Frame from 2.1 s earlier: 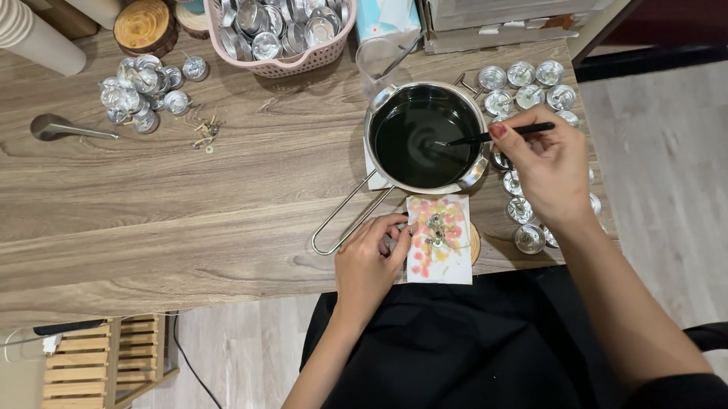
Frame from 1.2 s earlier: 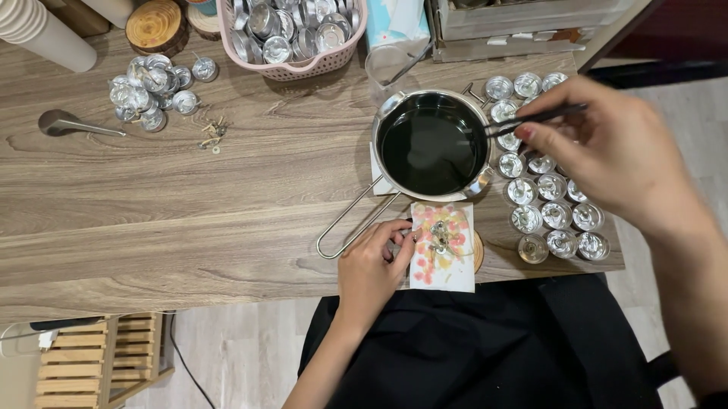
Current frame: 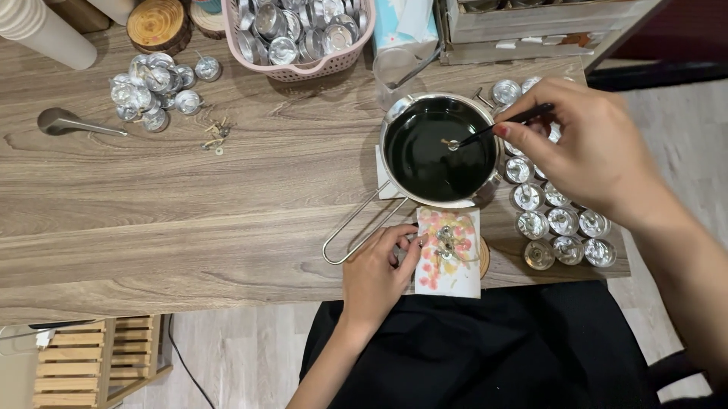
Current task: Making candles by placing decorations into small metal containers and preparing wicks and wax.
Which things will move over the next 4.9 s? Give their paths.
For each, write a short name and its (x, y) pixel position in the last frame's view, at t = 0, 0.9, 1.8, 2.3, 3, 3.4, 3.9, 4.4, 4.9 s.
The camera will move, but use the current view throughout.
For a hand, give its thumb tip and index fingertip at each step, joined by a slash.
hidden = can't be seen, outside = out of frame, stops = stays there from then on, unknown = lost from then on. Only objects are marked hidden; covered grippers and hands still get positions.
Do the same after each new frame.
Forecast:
black tweezers: (508, 123) (699, 254) (682, 269) (679, 222) (561, 194) (560, 270) (506, 283) (502, 280) (646, 171)
steel pot of dark wax: (439, 149) (439, 149) (439, 149) (439, 149) (446, 153) (445, 158) (446, 158) (450, 160) (441, 142)
wick with metal tab: (452, 144) (614, 224) (595, 237) hidden hidden hidden hidden hidden hidden
left hand: (421, 241)/(414, 233) (418, 240)/(413, 227) (409, 237)/(404, 223) (328, 260)/(311, 256) (392, 225)/(391, 234) (394, 228)/(389, 238) (389, 229)/(386, 237) (391, 227)/(384, 240) (379, 231)/(370, 248)
right hand: (500, 135)/(509, 124) (703, 252)/(715, 251) (687, 273)/(691, 274) (692, 221)/(692, 223) (578, 192)/(578, 184) (551, 272)/(548, 262) (515, 289)/(515, 280) (517, 290)/(516, 281) (636, 198)/(631, 179)

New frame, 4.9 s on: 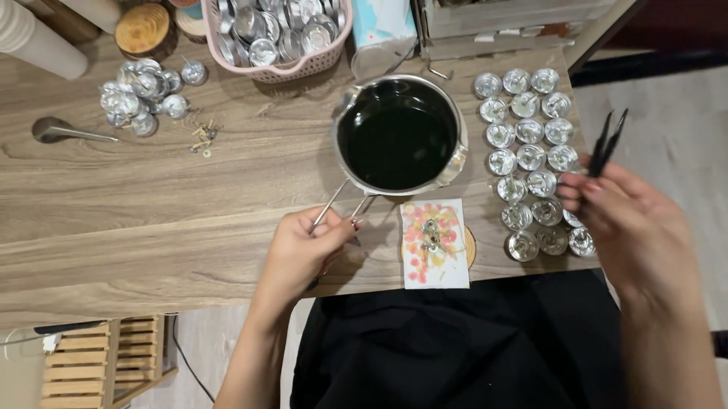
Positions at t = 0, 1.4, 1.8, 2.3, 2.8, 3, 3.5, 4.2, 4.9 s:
black tweezers: (599, 159) (383, 133) (421, 71) (403, 61) (400, 66) (394, 66) (233, 9) (524, 31) (468, 63)
steel pot of dark wax: (398, 135) (203, 189) (277, 181) (284, 181) (293, 184) stops
clear plastic cup with metal stirrer: (378, 64) (378, 64) (376, 83) (376, 81) (375, 89) (373, 94) (188, 56) (181, 29) (197, 29)
left hand: (353, 226)/(345, 242) (216, 290)/(218, 310) (266, 270)/(264, 292) (252, 258)/(269, 262) (191, 159)/(185, 133) (235, 126)/(230, 99) (222, 97)/(174, 22) (196, 35)/outside (247, 41)/(233, 2)
right hand: (593, 185)/(588, 168) (385, 154)/(387, 143) (392, 104)/(423, 61) (374, 95)/(405, 64) (377, 99)/(400, 59) (372, 103)/(392, 61) (211, 83)/(232, 22) (504, 67)/(485, 43) (441, 88)/(448, 67)

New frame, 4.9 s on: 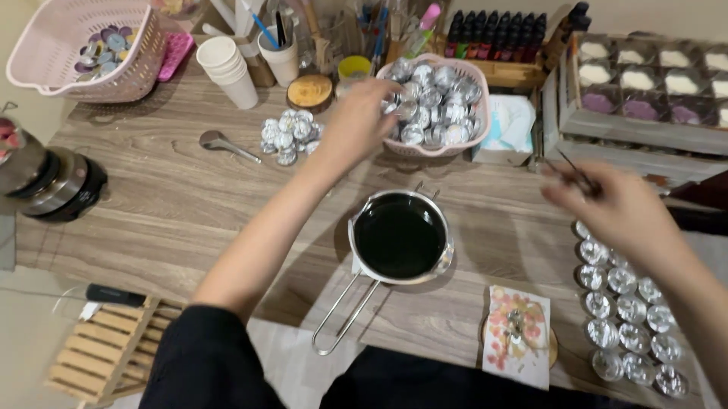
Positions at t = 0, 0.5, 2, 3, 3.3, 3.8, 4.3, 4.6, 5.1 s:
black tweezers: (577, 177) (471, 113) (570, 206) (564, 267) (560, 263) (559, 258) (562, 258) (623, 255) (608, 251)
aluminium tealight cup: hidden hidden (547, 198) (558, 189) (562, 190) (566, 191) (567, 190) (578, 196) (578, 196)
aluminium tealight cup: hidden hidden (548, 230) (562, 219) (567, 219) (572, 217) stops
aluminium tealight cup: hidden hidden (550, 224) (565, 247) (569, 243) (567, 239) (576, 236) stops
left hand: (396, 117)/(398, 90) (433, 120)/(432, 107) (522, 214)/(521, 212) (540, 204)/(543, 185) (538, 200)/(540, 192) (549, 199)/(547, 189) (552, 175)/(530, 182) (498, 134)/(500, 115) (420, 107)/(424, 91)
right hand: (548, 191)/(554, 175) (464, 121)/(470, 109) (565, 217)/(579, 200) (553, 278)/(564, 251) (550, 272)/(567, 247) (547, 265)/(571, 240) (547, 265)/(566, 238) (593, 262)/(606, 237) (585, 257)/(591, 236)

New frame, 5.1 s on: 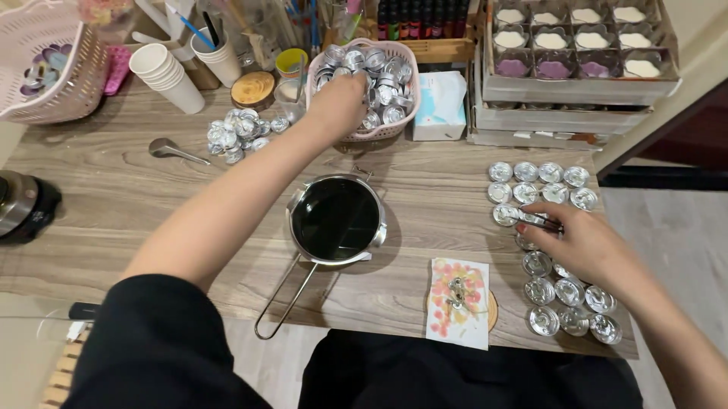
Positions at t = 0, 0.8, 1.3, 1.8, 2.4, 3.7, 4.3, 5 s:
black tweezers: (539, 222) (554, 224) (545, 222) (557, 224) (513, 268) (584, 265) (515, 291) (533, 264)
left hand: (355, 105)/(357, 89) (365, 94)/(369, 82) (360, 85)/(368, 77) (369, 103)/(370, 86) (493, 231)/(492, 222) (501, 267)/(505, 262) (372, 117)/(378, 106) (356, 135)/(358, 123)
right hand: (519, 230)/(526, 210) (536, 233)/(543, 214) (532, 232)/(536, 209) (543, 233)/(544, 211) (522, 271)/(513, 249) (580, 271)/(574, 248) (524, 299)/(509, 267) (526, 278)/(528, 252)

